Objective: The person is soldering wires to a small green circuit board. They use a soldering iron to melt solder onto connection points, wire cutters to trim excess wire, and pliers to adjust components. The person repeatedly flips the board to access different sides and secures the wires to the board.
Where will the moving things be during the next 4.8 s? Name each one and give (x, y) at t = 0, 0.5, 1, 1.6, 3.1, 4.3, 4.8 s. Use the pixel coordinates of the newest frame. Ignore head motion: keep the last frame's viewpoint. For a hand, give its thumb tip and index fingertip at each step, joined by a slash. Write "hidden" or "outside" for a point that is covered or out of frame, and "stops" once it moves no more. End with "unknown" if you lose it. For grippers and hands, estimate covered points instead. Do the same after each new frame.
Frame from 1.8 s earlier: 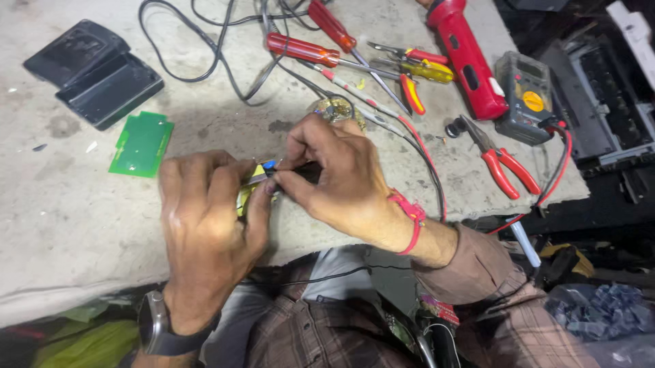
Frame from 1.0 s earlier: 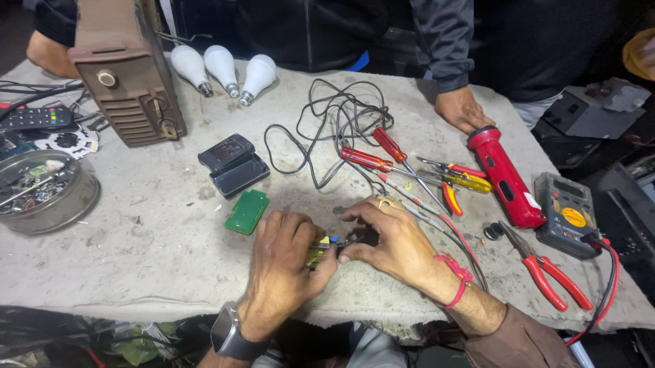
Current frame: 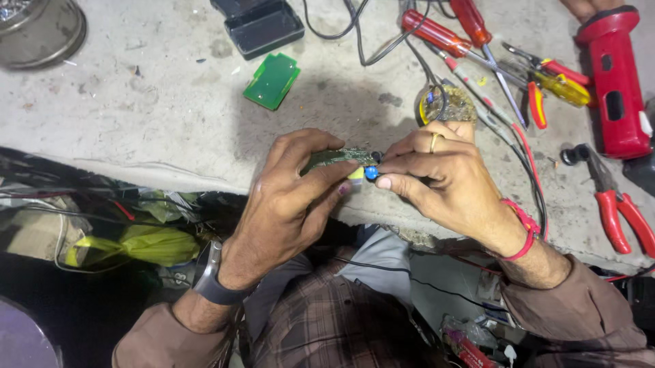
green circuit board with yellow components: (343, 166) (349, 148) (344, 139) (344, 141) (332, 146) (344, 142) (332, 140)
long black cable: (394, 46) (385, 55) (381, 52) (381, 52) (420, 112) stops
red and yellow wire cutters: (537, 82) (537, 82) (537, 82) (537, 82) (554, 71) (493, 220) (449, 254)
left hand: (347, 192)/(351, 166) (350, 177)/(348, 130) (345, 168)/(351, 125) (341, 172)/(347, 127) (335, 174)/(342, 131) (342, 173)/(348, 130) (444, 289)/(422, 228)
right hand: (382, 187)/(382, 173) (378, 168)/(384, 159) (374, 162)/(383, 142) (378, 164)/(383, 133) (564, 96)/(577, 73) (485, 195)/(521, 193) (478, 213)/(480, 194)

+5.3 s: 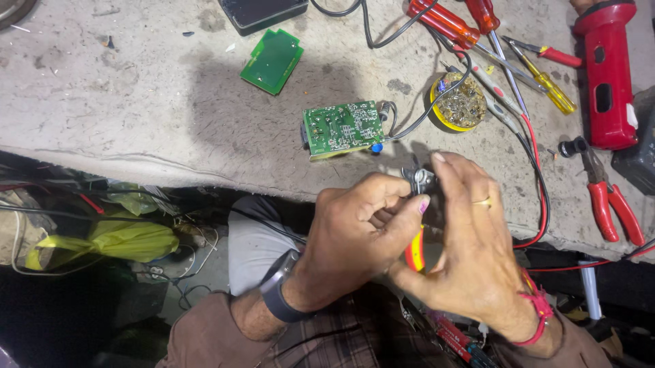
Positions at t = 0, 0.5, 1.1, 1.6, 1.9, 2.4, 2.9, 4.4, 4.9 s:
green circuit board with yellow components: (343, 130) (369, 127) (372, 127) (373, 129) (374, 129) (375, 129) (360, 129) (343, 132) (343, 132)
red and yellow wire cutters: (418, 220) (437, 169) (421, 158) (426, 161) (426, 159) (423, 164) (579, 136) (558, 100) (558, 100)
left hand: (427, 211)/(415, 199) (391, 155)/(363, 105) (388, 158)/(364, 119) (389, 158)/(364, 117) (389, 158)/(364, 118) (389, 159)/(367, 117) (379, 165)/(348, 78) (182, 61)/(187, 46) (355, 149)/(346, 135)
right hand: (394, 258)/(443, 156) (442, 208)/(448, 142) (438, 196)/(426, 137) (447, 200)/(429, 143) (448, 204)/(430, 143) (440, 202)/(428, 149) (525, 183)/(564, 138) unknown

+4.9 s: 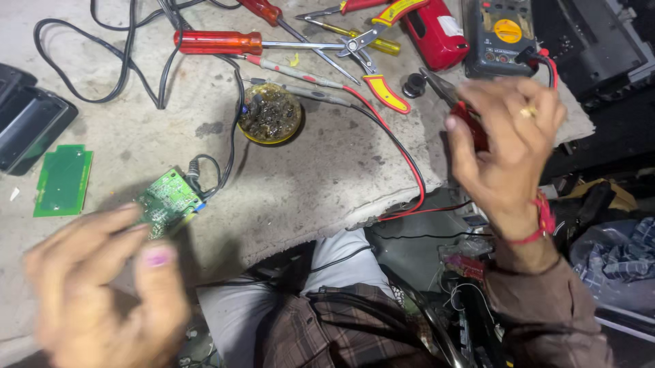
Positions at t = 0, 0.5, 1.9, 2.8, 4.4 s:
small black solder spool: (414, 85) (387, 195) (248, 60) hidden (50, 254)
left hand: (161, 234)/(141, 229) (370, 209)/(364, 148) (238, 72)/(238, 30) (258, 73)/(251, 40) (74, 231)/(46, 220)
right hand: (458, 124)/(467, 99) (384, 185)/(396, 130) (290, 155)/(291, 47) (293, 150)/(293, 53) unknown

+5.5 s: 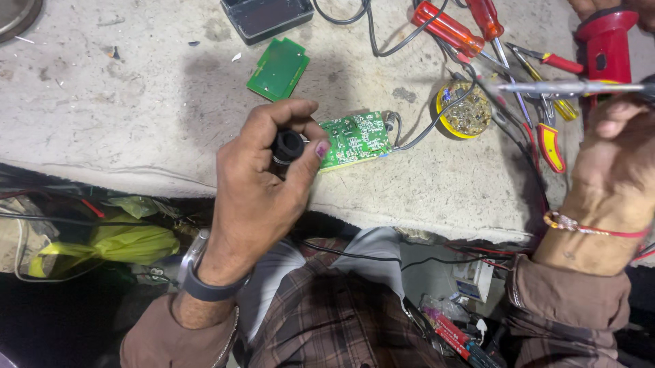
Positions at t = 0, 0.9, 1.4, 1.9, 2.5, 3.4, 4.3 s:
green circuit board with yellow components: (351, 141) (356, 135) (357, 135) (348, 132) (352, 129) stops
small black solder spool: (288, 146) (347, 172) hidden hidden hidden hidden hidden
light blue soldering iron: (604, 89) (514, 204) (507, 202) (502, 208) (502, 208) (496, 217) (495, 217)
left hand: (322, 143)/(309, 106) (354, 161)/(359, 121) (351, 158)/(361, 116) (348, 159)/(368, 116) (348, 159)/(371, 118) (359, 160)/(378, 120) (361, 156)/(380, 118)
right hand: outside/(625, 120) (543, 216)/(532, 211) (528, 214)/(526, 211) (528, 223)/(522, 213) (528, 221)/(521, 214) (515, 232)/(520, 221) (516, 233)/(522, 221)

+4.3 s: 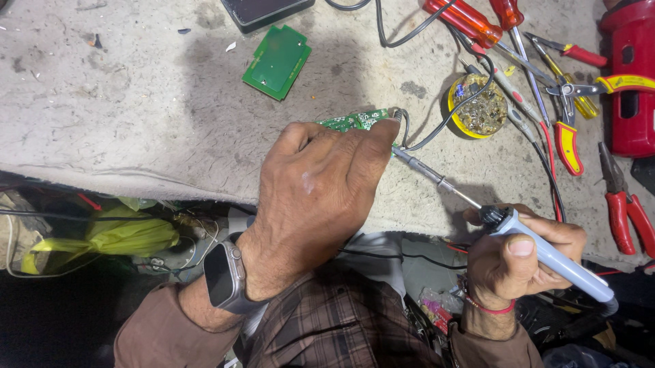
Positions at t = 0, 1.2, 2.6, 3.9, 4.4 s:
green circuit board with yellow components: (356, 125) (363, 122) (357, 127) (356, 142) (356, 142)
small black solder spool: hidden hidden hidden (329, 158) (254, 157)
light blue soldering iron: (507, 222) (504, 222) (501, 223) (536, 208) (566, 208)
left hand: (367, 158)/(389, 118) (366, 154)/(395, 108) (387, 160)/(417, 106) (341, 140)/(353, 90) (290, 154)/(255, 89)
right hand: (529, 240)/(534, 226) (524, 240)/(528, 227) (520, 242)/(524, 229) (574, 225)/(547, 214) (615, 237)/(564, 228)

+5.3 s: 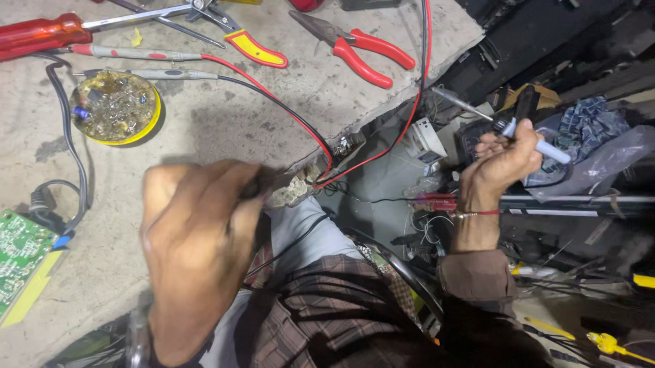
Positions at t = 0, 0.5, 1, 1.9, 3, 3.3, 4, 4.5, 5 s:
green circuit board with yellow components: (23, 266) (23, 266) (23, 266) (25, 253) (9, 235) outside (40, 236) (26, 255) (26, 253)
long black cable: (67, 128) (67, 128) (67, 128) outside outside outside outside outside outside
small black solder spool: (251, 189) (279, 129) (304, 77) stops
light blue soldering iron: (507, 127) (455, 106) (432, 113) hidden hidden hidden hidden hidden hidden
left hand: (262, 194)/(257, 163) (352, 69)/(350, 55) (193, 212)/(163, 182) outside (71, 254)/outside (44, 263)/outside (95, 258)/outside (92, 272)/outside (94, 275)/outside
right hand: (534, 125)/(515, 134) (462, 106)/(438, 100) (430, 147)/(426, 152) (82, 163)/(76, 152) (112, 173)/(82, 178) (82, 153)/(79, 139) (102, 140)/(81, 126) (116, 200)/(99, 178) (106, 203)/(92, 179)

